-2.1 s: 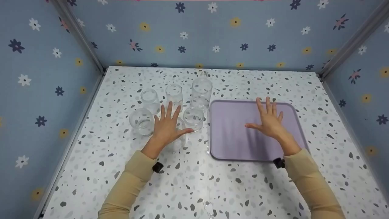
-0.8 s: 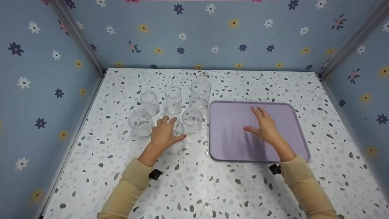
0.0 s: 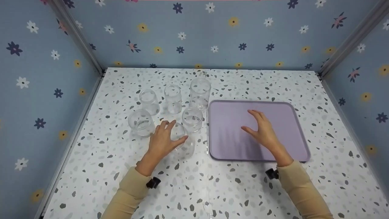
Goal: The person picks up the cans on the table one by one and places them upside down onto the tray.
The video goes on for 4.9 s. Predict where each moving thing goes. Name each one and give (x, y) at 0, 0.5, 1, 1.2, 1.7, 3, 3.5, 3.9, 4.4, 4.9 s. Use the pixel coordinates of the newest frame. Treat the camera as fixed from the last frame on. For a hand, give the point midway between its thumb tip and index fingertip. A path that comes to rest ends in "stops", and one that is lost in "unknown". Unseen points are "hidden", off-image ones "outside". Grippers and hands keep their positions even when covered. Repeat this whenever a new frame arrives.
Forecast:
large clear plastic jar: (181, 139) (188, 139) (195, 132) (198, 130) (205, 129) (217, 128) (219, 125) (224, 121) (233, 118) (243, 114)
left hand: (178, 126) (179, 125) (182, 120) (183, 118) (187, 117) (198, 113) (196, 111) stops
right hand: (241, 116) (237, 119) (233, 121) (230, 121) (224, 123) (223, 122) (228, 119) (232, 115) (237, 110) (243, 102)

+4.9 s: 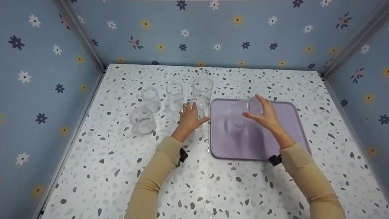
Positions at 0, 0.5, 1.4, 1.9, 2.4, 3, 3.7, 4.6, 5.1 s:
large clear plastic jar: (245, 113) (255, 109) (276, 107) (283, 107) (284, 108) (284, 109) (284, 109) (288, 108) (288, 108)
right hand: (246, 101) (255, 95) (274, 91) (279, 92) (280, 94) (280, 95) (278, 93) (269, 91) (260, 96)

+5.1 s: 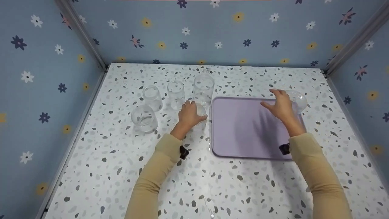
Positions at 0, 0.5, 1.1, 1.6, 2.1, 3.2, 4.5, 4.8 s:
short clear plastic jar: (197, 114) (199, 114) (206, 114) (212, 115) (214, 118) (221, 120) (240, 115) (242, 113)
left hand: (196, 109) (196, 106) (197, 104) (200, 104) (203, 107) (205, 110) (179, 111) (170, 109)
right hand: (261, 94) (250, 98) (235, 106) (225, 111) (221, 114) (222, 115) (235, 105) (237, 103)

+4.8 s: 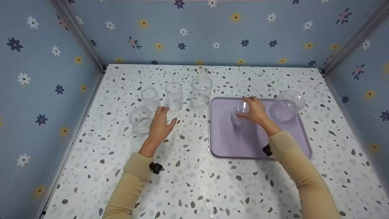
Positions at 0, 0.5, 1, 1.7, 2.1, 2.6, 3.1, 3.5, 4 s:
short clear plastic jar: (241, 113) (247, 109) (250, 108) stops
wide clear plastic jar: (142, 119) (142, 119) (142, 119) (142, 119) (142, 119) (143, 120) (145, 119) (151, 118) (160, 116)
left hand: (168, 110) (155, 110) (148, 109) (144, 108) (142, 108) (141, 109) (144, 108) (150, 108) (159, 108)
right hand: (236, 103) (240, 100) (242, 99) (244, 99) (244, 99) (244, 99) (244, 99) (243, 98) (244, 94)

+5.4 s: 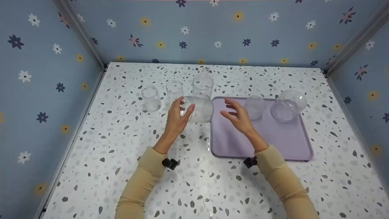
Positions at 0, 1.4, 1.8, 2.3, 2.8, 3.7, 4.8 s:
wide clear plastic jar: (198, 109) (211, 112) (212, 113) (217, 111) (221, 109) (222, 106) (227, 105)
left hand: (185, 98) (195, 103) (196, 103) (194, 100) (183, 97) (158, 86) (147, 83)

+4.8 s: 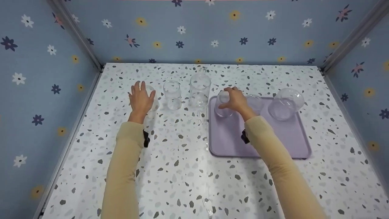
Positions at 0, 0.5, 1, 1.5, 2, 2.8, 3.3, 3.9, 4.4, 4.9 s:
small clear plastic jar: (148, 98) (148, 98) (148, 98) (148, 98) (148, 99) (149, 106) (155, 109) (163, 112) (172, 115) (182, 118)
left hand: (144, 84) (145, 84) (146, 85) (146, 86) (145, 87) (144, 94) (147, 96) (153, 100) (161, 103) (169, 106)
right hand: (217, 96) (217, 96) (218, 96) (217, 96) (217, 96) (217, 96) (218, 95) (220, 96) (218, 100) (214, 109)

